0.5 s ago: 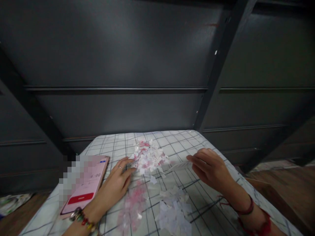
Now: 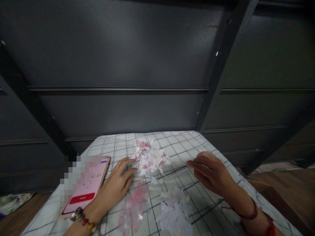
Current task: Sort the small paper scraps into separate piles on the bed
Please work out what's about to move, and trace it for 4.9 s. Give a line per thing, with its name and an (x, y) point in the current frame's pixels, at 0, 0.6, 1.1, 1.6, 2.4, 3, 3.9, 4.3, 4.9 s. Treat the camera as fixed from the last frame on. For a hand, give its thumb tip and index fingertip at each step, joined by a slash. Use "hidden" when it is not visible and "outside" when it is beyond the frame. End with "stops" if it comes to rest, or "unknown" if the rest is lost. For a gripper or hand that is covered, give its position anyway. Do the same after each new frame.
translucent plastic stencil ruler: (181, 170) (178, 172) (175, 176) (174, 175) (179, 171) (180, 171) (176, 177) (175, 174) (178, 164)
white paper scrap: (154, 180) (154, 180) (154, 180) (153, 183) (158, 186) (163, 188) hidden hidden hidden
right hand: (194, 168)/(186, 165) (190, 172)/(183, 170) (188, 176)/(180, 174) (188, 176)/(179, 172) (192, 171)/(183, 168) (192, 169)/(184, 167) (189, 176)/(181, 175) (189, 174)/(180, 169) (191, 165)/(182, 161)

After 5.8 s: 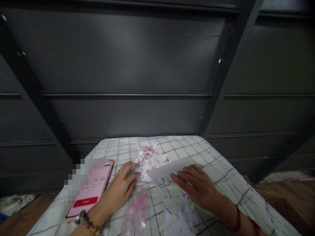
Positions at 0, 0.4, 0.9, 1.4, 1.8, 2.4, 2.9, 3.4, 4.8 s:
translucent plastic stencil ruler: (172, 172) (177, 177) (181, 178) (183, 175) (185, 176) (184, 173) (187, 179) (181, 170) (184, 172)
white paper scrap: hidden hidden (161, 179) (163, 183) (165, 184) (164, 186) hidden hidden hidden
right hand: (183, 180)/(172, 178) (184, 183)/(176, 183) (191, 177)/(185, 177) (195, 173)/(187, 171) (196, 174)/(188, 172) (197, 173)/(188, 170) (196, 175)/(188, 172) (193, 172)/(184, 169) (197, 169)/(187, 167)

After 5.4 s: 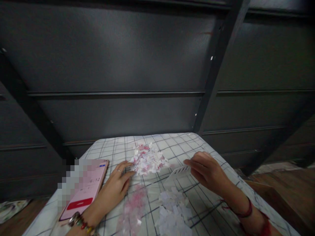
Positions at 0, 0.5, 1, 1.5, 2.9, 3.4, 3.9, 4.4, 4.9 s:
translucent plastic stencil ruler: (182, 171) (173, 170) (177, 166) (186, 159) (183, 164) (180, 172) (175, 169) (179, 160) (176, 161)
right hand: (191, 166)/(183, 164) (184, 171)/(175, 168) (188, 166)/(180, 164) (195, 158)/(189, 156) (194, 160)/(188, 160) (190, 167)/(181, 165) (187, 171)/(177, 168) (187, 161)/(180, 157) (186, 162)/(178, 159)

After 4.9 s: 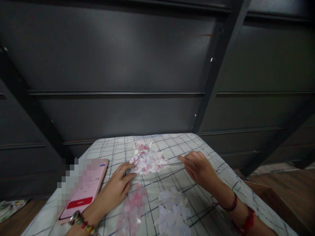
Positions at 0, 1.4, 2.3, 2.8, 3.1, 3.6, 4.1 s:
translucent plastic stencil ruler: (176, 161) (178, 163) (180, 166) (177, 163) (180, 160) (183, 163) (178, 164)
right hand: (186, 162)/(178, 159) (188, 161)/(181, 157) (190, 163)/(182, 160) (188, 162)/(180, 159) (190, 160)/(183, 156) (192, 160)/(186, 159) (188, 164)/(180, 161)

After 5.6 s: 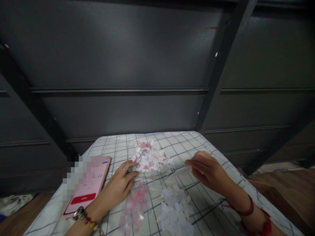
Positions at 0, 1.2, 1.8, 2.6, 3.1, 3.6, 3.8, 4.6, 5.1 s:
translucent plastic stencil ruler: (182, 169) (176, 168) (182, 166) (188, 160) (190, 157) (186, 163) (187, 166) (188, 170) (185, 162)
white paper scrap: hidden hidden hidden (172, 164) (173, 171) (168, 174) (168, 175) (170, 182) (168, 183)
left hand: (131, 177)/(140, 176) (131, 177)/(140, 175) (131, 177)/(140, 174) (132, 177)/(140, 174) (133, 178)/(141, 175) (142, 187)/(150, 177) (142, 187)/(150, 177) stops
right hand: (193, 165)/(185, 164) (189, 170)/(179, 168) (194, 164)/(185, 160) (198, 159)/(191, 156) (199, 155)/(193, 153) (198, 159)/(191, 157) (198, 161)/(190, 159) (199, 164)/(190, 163) (197, 160)/(189, 157)

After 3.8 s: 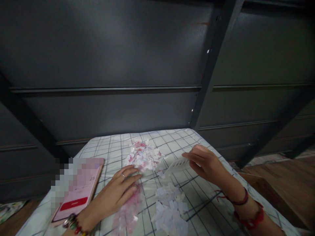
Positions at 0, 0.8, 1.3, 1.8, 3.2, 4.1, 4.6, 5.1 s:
translucent plastic stencil ruler: (179, 165) (181, 169) (178, 161) (172, 161) (173, 167) (170, 166) (171, 174) (172, 162)
white paper scrap: (161, 174) (163, 181) (161, 182) (161, 182) hidden hidden hidden hidden
left hand: (135, 188)/(143, 178) (135, 186)/(142, 179) (134, 186)/(142, 180) (134, 187)/(141, 180) (131, 179)/(136, 174) stops
right hand: (190, 158)/(183, 158) (191, 162)/(182, 161) (189, 158)/(181, 155) (182, 162)/(174, 159) (184, 163)/(175, 162) (181, 164)/(172, 164) (182, 167)/(173, 168) (182, 161)/(174, 159)

